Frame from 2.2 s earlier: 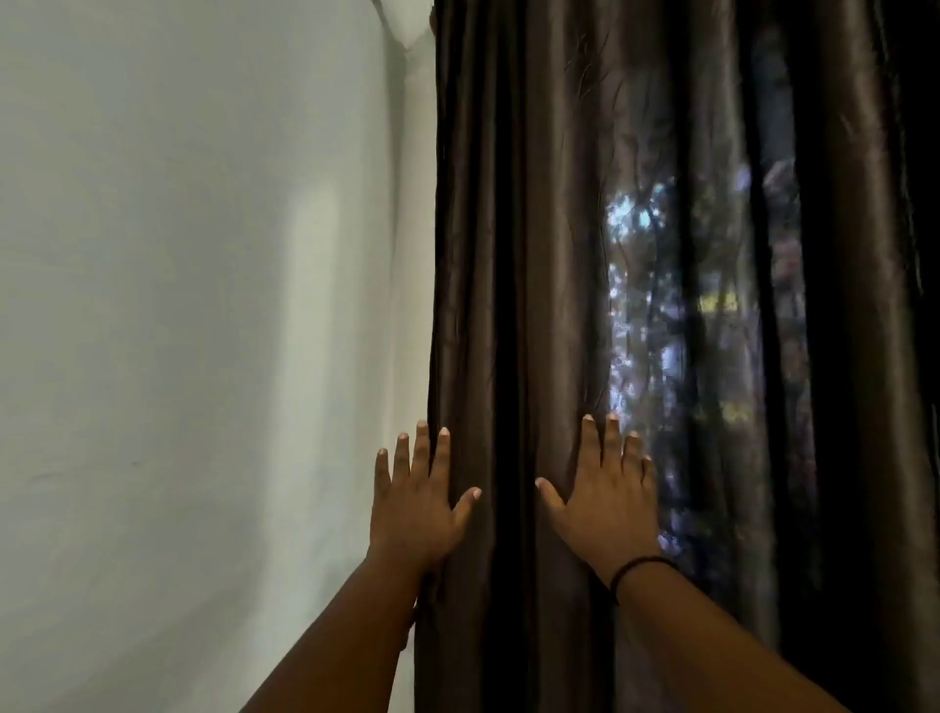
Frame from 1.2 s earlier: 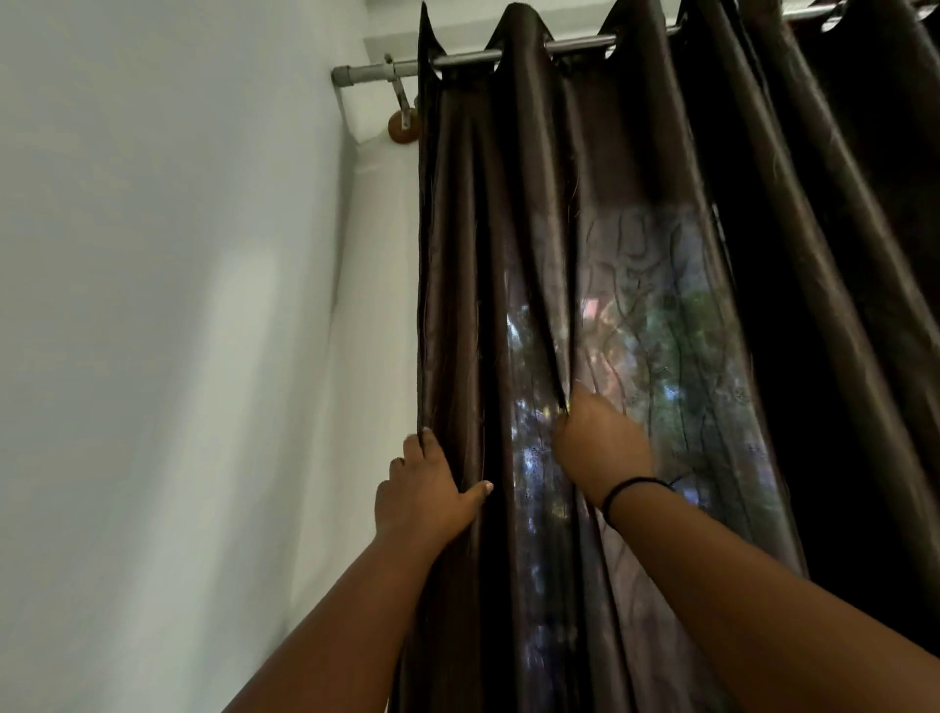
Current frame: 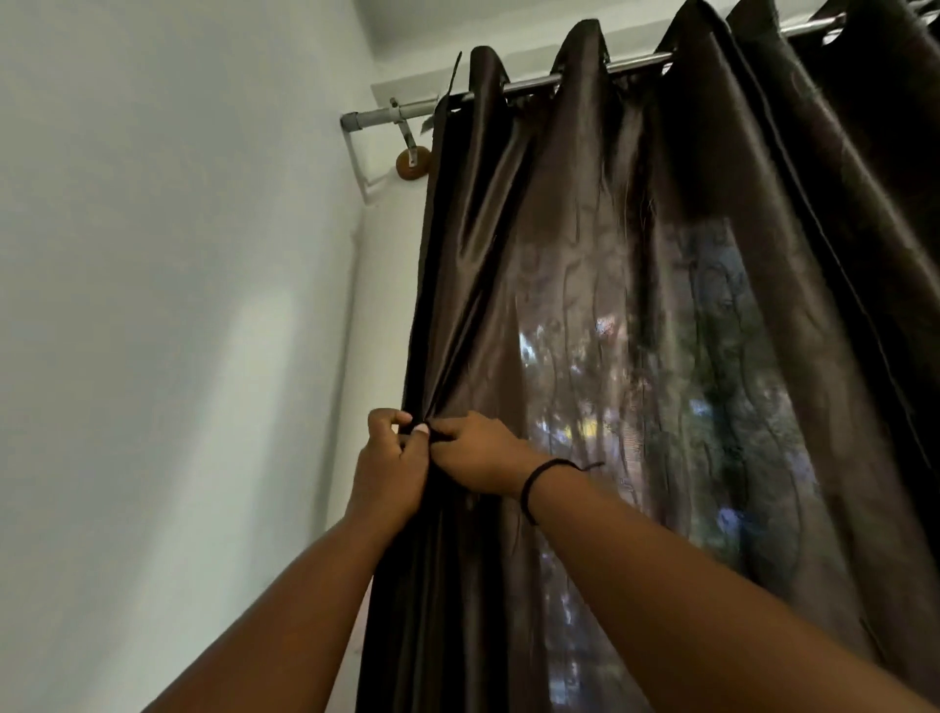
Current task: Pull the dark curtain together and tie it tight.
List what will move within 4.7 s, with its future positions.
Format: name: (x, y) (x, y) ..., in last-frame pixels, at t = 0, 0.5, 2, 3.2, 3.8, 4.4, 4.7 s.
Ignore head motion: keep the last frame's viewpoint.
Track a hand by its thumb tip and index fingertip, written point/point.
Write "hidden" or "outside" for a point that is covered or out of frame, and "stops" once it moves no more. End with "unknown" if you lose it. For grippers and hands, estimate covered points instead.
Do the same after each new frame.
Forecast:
dark brown curtain panel: (543, 544) (586, 527) (580, 483) (617, 491) (671, 469) (605, 456) (614, 456)
left hand: (422, 423)/(410, 417) (505, 438)/(495, 441) (508, 409)/(503, 364) (563, 401)/(525, 388) (609, 355)/(566, 309) (554, 347)/(524, 321) (573, 327)/(535, 303)
right hand: (425, 442)/(418, 437) (627, 399)/(657, 370) (591, 394)/(580, 391) (594, 405)/(592, 417) (701, 286)/(704, 277) (537, 288)/(544, 296) (535, 294)/(531, 288)

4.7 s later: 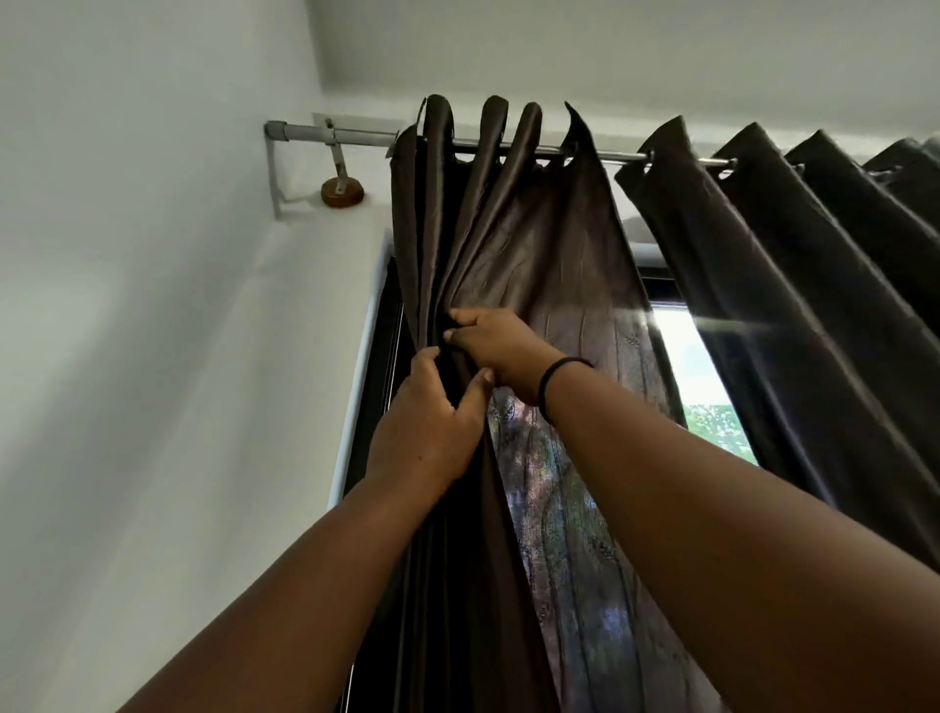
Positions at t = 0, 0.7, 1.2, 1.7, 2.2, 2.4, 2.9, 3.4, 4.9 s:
dark brown curtain panel: (514, 544) (556, 548) (488, 551) (407, 541) (413, 652) outside outside outside outside
left hand: (485, 371)/(444, 340) (516, 425)/(454, 354) (508, 415)/(420, 338) (402, 389)/(353, 339) (416, 516)/(399, 469) (419, 612)/(418, 543) outside outside unknown
right hand: (446, 330)/(442, 326) (624, 383)/(642, 372) (485, 342)/(478, 342) (406, 322)/(401, 326) (377, 465)/(389, 461) (351, 547)/(447, 489) outside outside unknown

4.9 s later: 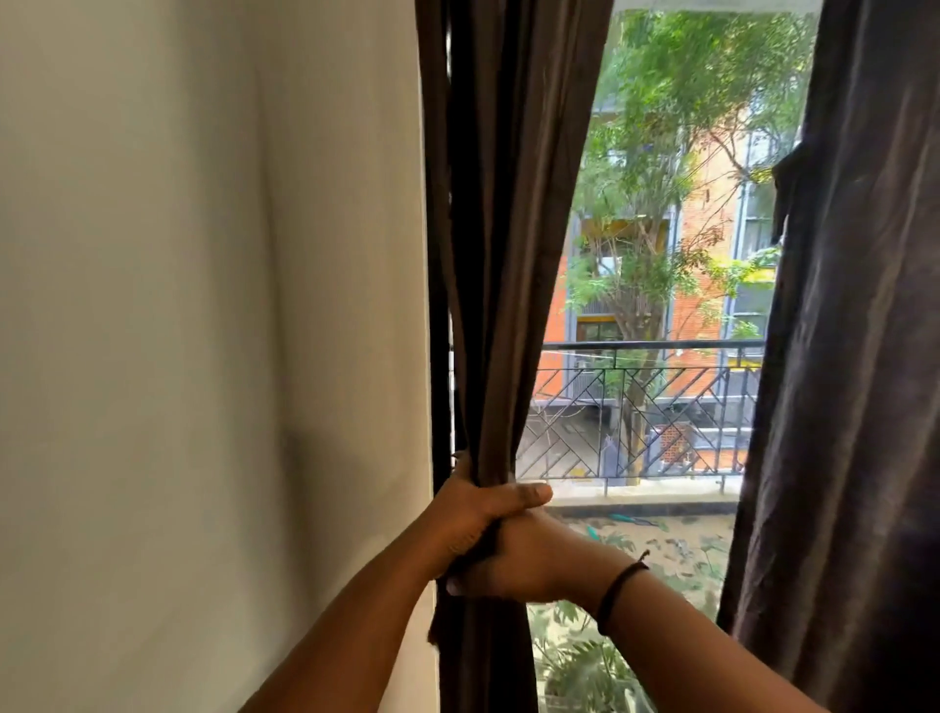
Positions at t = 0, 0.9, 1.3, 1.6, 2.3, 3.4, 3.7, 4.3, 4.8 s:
dark brown curtain panel: (496, 382) (540, 377) (558, 391) (571, 402) (497, 376) (510, 412) (534, 416) (600, 483) (646, 503)
brown fabric tie strap: (438, 625) (523, 549) (555, 521) (596, 471) (536, 458) (505, 563) (525, 596) (593, 627) (631, 662)
right hand: (454, 572)/(444, 508) (546, 482)/(529, 440) (570, 500)/(557, 448) (607, 456)/(619, 482) (547, 458)/(534, 467) (490, 575)/(511, 587) (508, 556)/(523, 577) (626, 624)/(626, 638) (647, 667)/(623, 689)

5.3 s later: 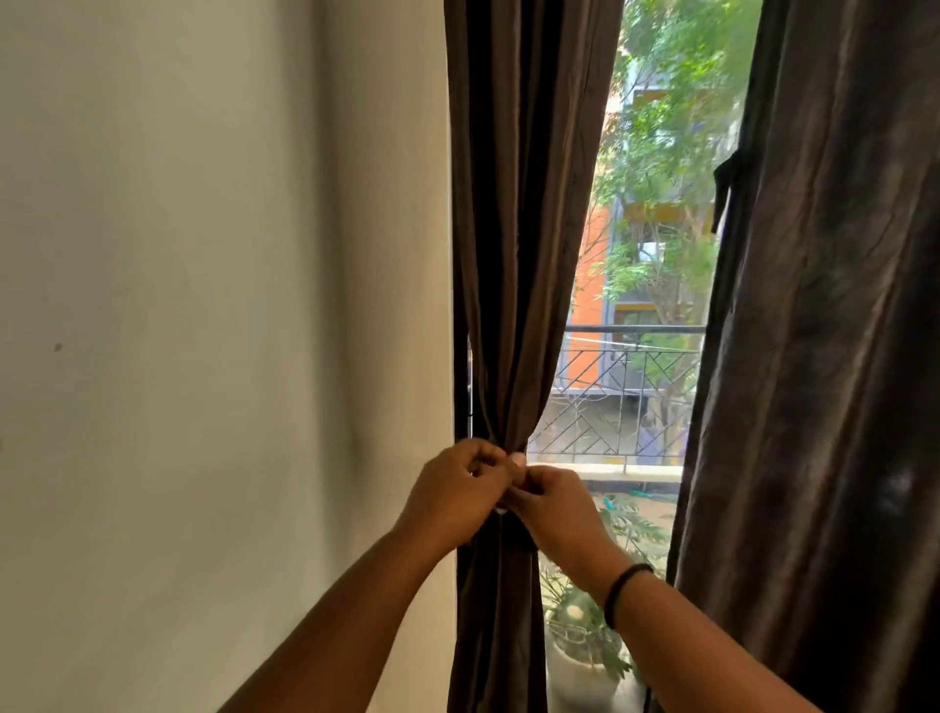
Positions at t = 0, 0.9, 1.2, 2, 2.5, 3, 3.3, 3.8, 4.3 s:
brown fabric tie strap: (508, 478) (537, 480) (533, 498) (532, 459) (517, 461) (537, 463) (536, 463) (530, 468) (522, 470)
left hand: (520, 454)/(508, 461) (530, 469)/(542, 476) (525, 464)/(531, 469) (527, 467)/(536, 495) (510, 462)/(519, 457) (534, 456)/(541, 455) (530, 458)/(530, 461) (519, 452)/(520, 468) (507, 445)/(508, 469)
right hand: (495, 485)/(497, 500) (518, 504)/(509, 515) (534, 505)/(519, 521) (532, 474)/(526, 439) (528, 481)/(507, 450) (533, 480)/(536, 468) (536, 476)/(528, 451) (517, 490)/(529, 441) (507, 490)/(518, 451)

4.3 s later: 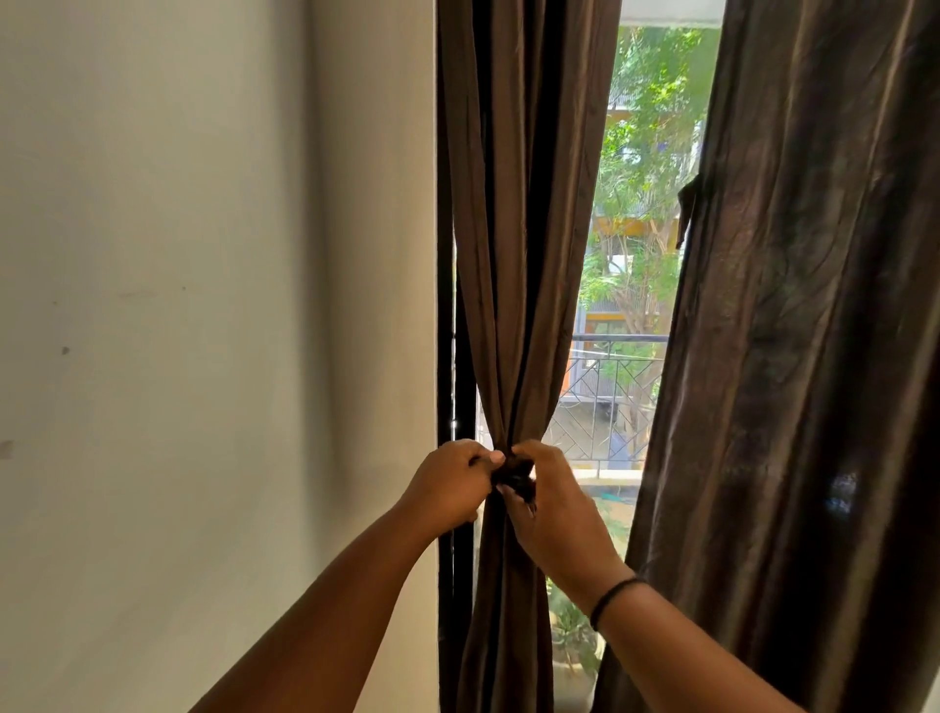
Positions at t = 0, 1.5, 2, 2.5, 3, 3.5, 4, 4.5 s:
dark brown curtain panel: (519, 382) (505, 307) (499, 275) (491, 285) (505, 361) (488, 371) (497, 375) (500, 381)
brown fabric tie strap: (510, 472) (489, 400) stops
left hand: (499, 446)/(501, 469) (493, 316)/(466, 308) (493, 286)/(459, 283) (460, 317)/(465, 326) (482, 437)/(475, 434) (469, 454)/(478, 458) (487, 460)/(492, 466) (445, 445)/(457, 451)
right hand: (500, 489)/(511, 451) (521, 327)/(521, 335) (518, 293)/(523, 297) (523, 310)/(516, 312) (509, 438)/(503, 430) (510, 473)/(499, 466) (514, 462)/(505, 464) (553, 449)/(548, 449)

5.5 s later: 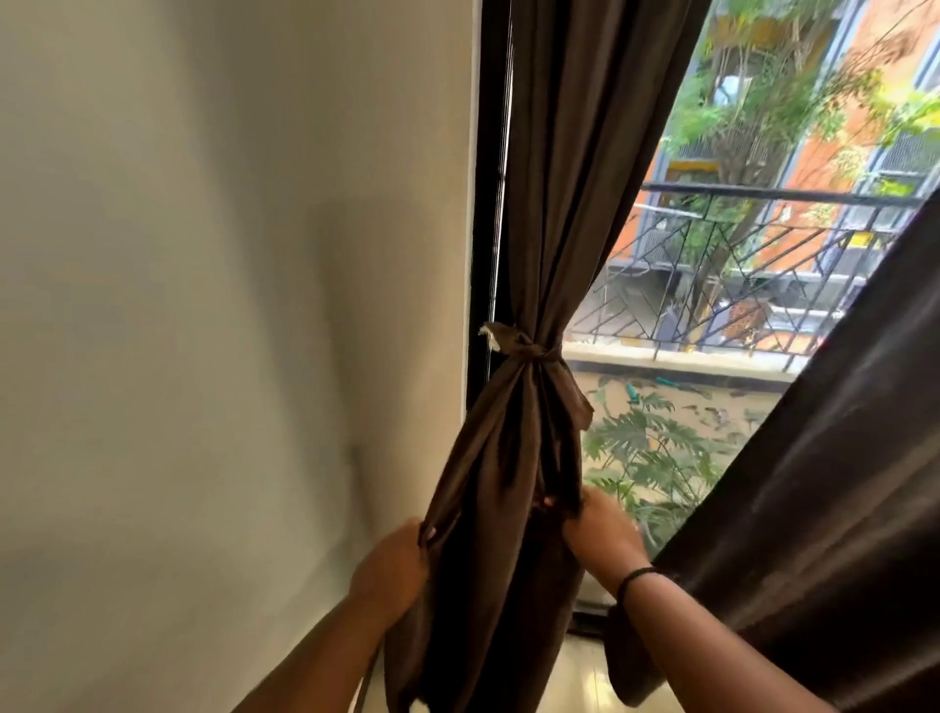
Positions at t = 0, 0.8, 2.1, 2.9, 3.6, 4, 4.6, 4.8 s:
dark brown curtain panel: (546, 287) (583, 232) (540, 238) (520, 250) (576, 189) (562, 215) (578, 240) (571, 254)
brown fabric tie strap: (532, 353) (551, 341) (533, 346) stops
left hand: (430, 530)/(432, 535) (540, 296)/(533, 314) (505, 290)/(503, 324) (481, 381)/(508, 390) (569, 263)/(534, 248) (500, 289)/(526, 293) (562, 400)/(539, 377) (510, 400)/(525, 417)
right hand: (554, 504)/(554, 511) (567, 352)/(593, 367) (579, 336)/(560, 386) (525, 399)/(530, 421) (562, 293)/(565, 309) (582, 305)/(577, 324) (564, 395)/(540, 386) (554, 415)/(534, 424)

